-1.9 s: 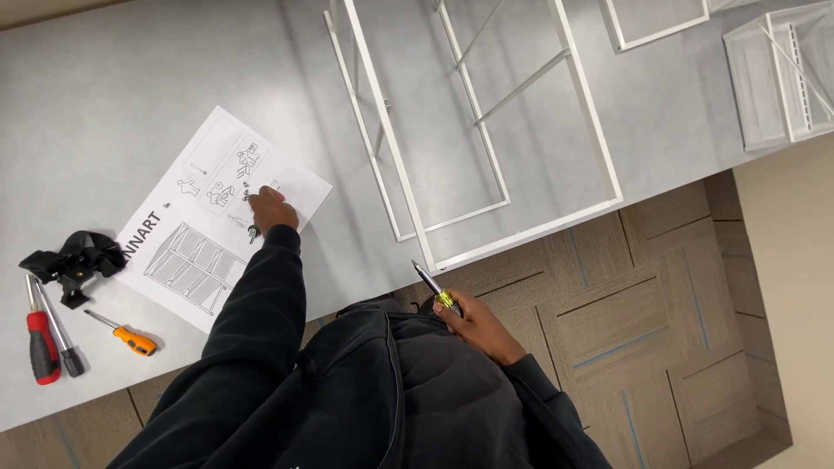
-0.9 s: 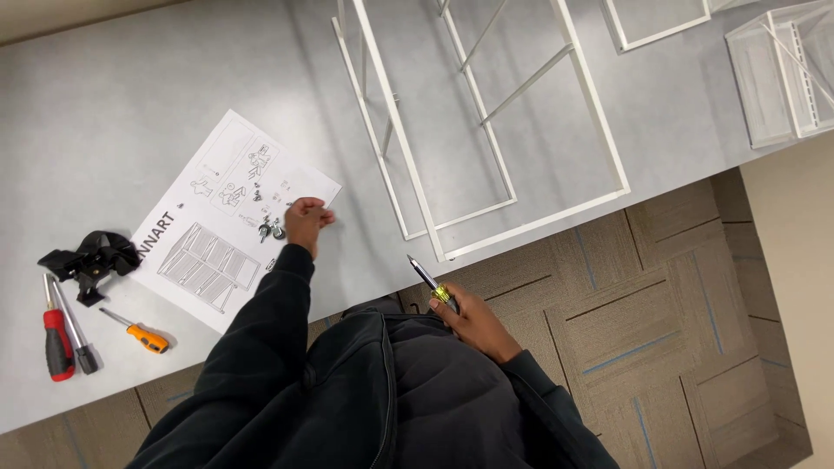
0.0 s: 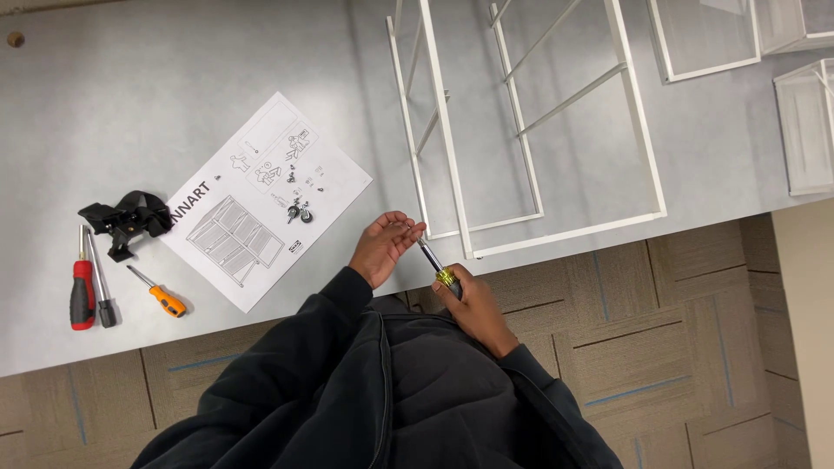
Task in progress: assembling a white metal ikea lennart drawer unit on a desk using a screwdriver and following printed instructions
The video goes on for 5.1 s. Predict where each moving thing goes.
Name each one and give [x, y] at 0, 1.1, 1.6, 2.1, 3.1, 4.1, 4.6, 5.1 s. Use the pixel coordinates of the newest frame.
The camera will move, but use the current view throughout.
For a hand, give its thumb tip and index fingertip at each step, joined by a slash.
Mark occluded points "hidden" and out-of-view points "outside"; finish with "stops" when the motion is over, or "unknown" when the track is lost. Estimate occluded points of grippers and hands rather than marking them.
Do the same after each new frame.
yellow and gray screwdriver: [443, 274] [600, 306] [673, 312] [706, 301] [689, 297] [649, 278] [636, 276] [637, 278]
small dark screw: [416, 232] [592, 266] [660, 268] [697, 261] [687, 242] [646, 219] [637, 215] [633, 216]
left hand: [407, 226]/[405, 218] [592, 264]/[583, 254] [662, 264]/[656, 253] [699, 254]/[690, 240] [612, 210]/[627, 185] [611, 215]/[640, 188] [609, 213]/[636, 184] [628, 224]/[651, 182]
right hand: [434, 286]/[440, 284] [598, 313]/[594, 315] [670, 318]/[671, 284] [696, 299]/[707, 257] [688, 280]/[684, 241] [646, 257]/[641, 217] [639, 248]/[632, 215] [637, 250]/[627, 218]

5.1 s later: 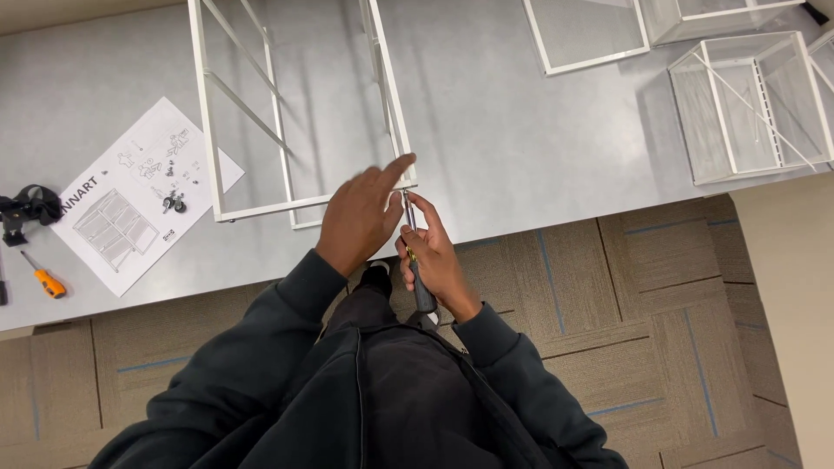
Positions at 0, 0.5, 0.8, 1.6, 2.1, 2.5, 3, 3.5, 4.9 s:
left hand: [396, 199]/[410, 156] [416, 217]/[417, 164] [418, 211]/[415, 164] [388, 195]/[418, 156] [395, 198]/[421, 165] [395, 197]/[421, 162] stops
right hand: [405, 225]/[406, 195] [402, 229]/[409, 200] [404, 250]/[419, 220] [413, 269]/[423, 261] [410, 273]/[428, 262] [417, 263]/[414, 258] [431, 258]/[424, 266] [423, 262]/[417, 268] [441, 252]/[404, 264]

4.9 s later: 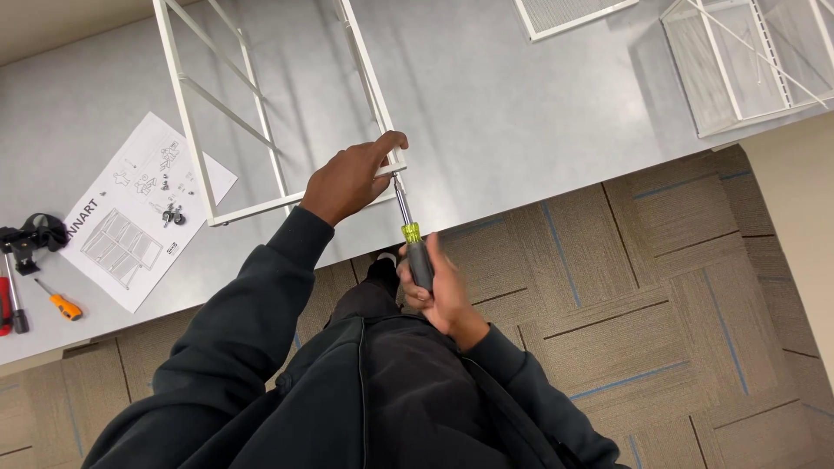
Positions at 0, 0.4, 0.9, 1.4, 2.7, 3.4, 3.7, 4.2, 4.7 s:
right hand: [435, 234]/[399, 250] [426, 239]/[416, 237] [415, 245]/[429, 233] [416, 244]/[429, 229] [427, 232]/[393, 238] [428, 230]/[402, 238] [398, 247]/[416, 237] [430, 229]/[396, 233] [414, 235]/[433, 221]

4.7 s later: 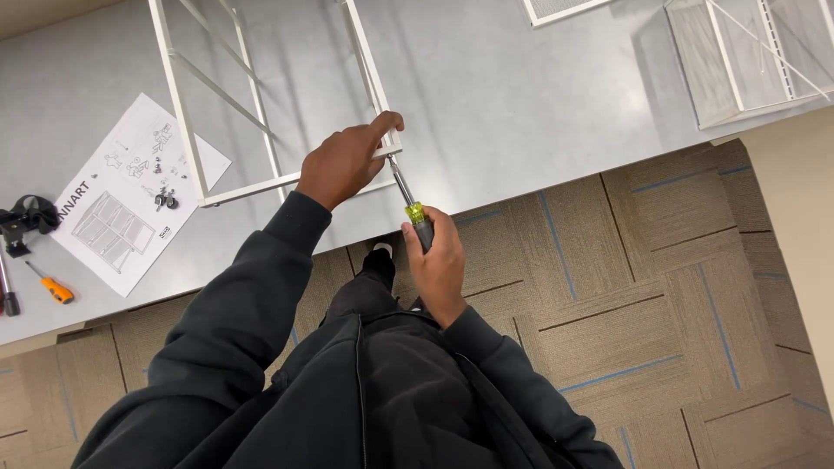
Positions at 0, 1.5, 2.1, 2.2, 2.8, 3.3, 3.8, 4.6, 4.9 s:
right hand: [405, 223]/[425, 209] [419, 213]/[403, 215] [421, 205]/[394, 214] [419, 207]/[396, 220] [408, 224]/[424, 207] [391, 228]/[396, 224] [417, 213]/[389, 222] [411, 212]/[392, 215] [420, 204]/[393, 224]

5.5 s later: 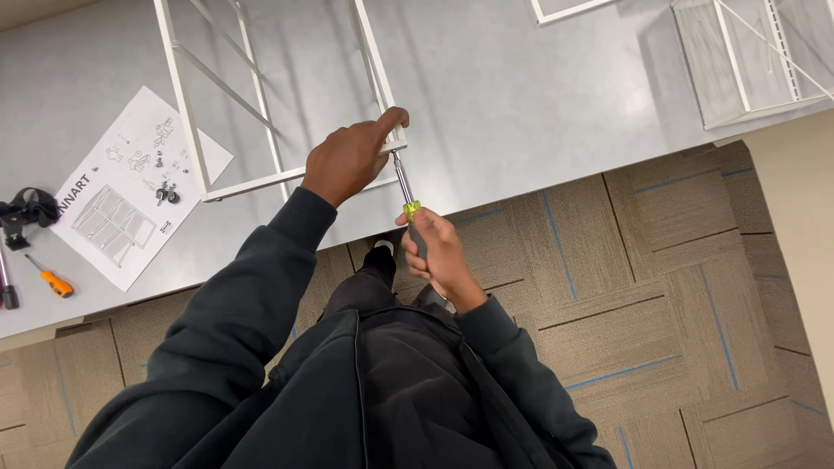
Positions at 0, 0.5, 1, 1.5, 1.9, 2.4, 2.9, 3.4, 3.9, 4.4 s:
right hand: [420, 209]/[396, 221] [427, 209]/[409, 214] [413, 222]/[418, 217] [410, 221]/[419, 214] [414, 223]/[423, 214] [413, 224]/[423, 213] [412, 223]/[422, 214] [410, 223]/[422, 213] [412, 221]/[422, 214] [395, 227]/[406, 225]

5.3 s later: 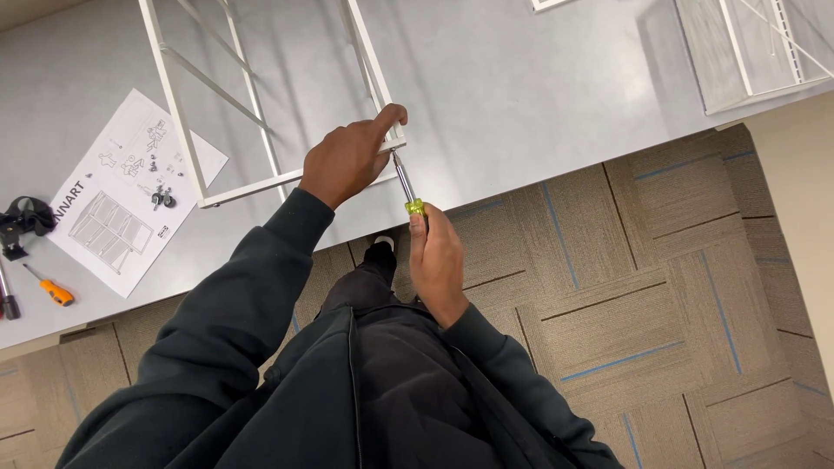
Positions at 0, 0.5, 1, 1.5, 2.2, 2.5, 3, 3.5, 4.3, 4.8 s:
yellow and gray screwdriver: [414, 207] [409, 213] [415, 209] [412, 209] [416, 209] [415, 209] [414, 211] [438, 242] [428, 259] [307, 209]
left hand: [378, 158]/[398, 123] [381, 158]/[399, 121] [380, 156]/[400, 119] [380, 156]/[400, 117] [381, 157]/[401, 119] [381, 157]/[399, 117] [382, 157]/[400, 118] [380, 154]/[399, 118] [385, 144]/[402, 108] [343, 246]/[348, 233]
right hand: [414, 215]/[419, 207] [423, 209]/[397, 221] [405, 215]/[421, 205] [419, 206]/[401, 220] [410, 206]/[413, 220] [413, 201]/[401, 219] [418, 200]/[400, 212] [428, 243]/[425, 249] [418, 258]/[418, 278] [290, 213]/[289, 212]

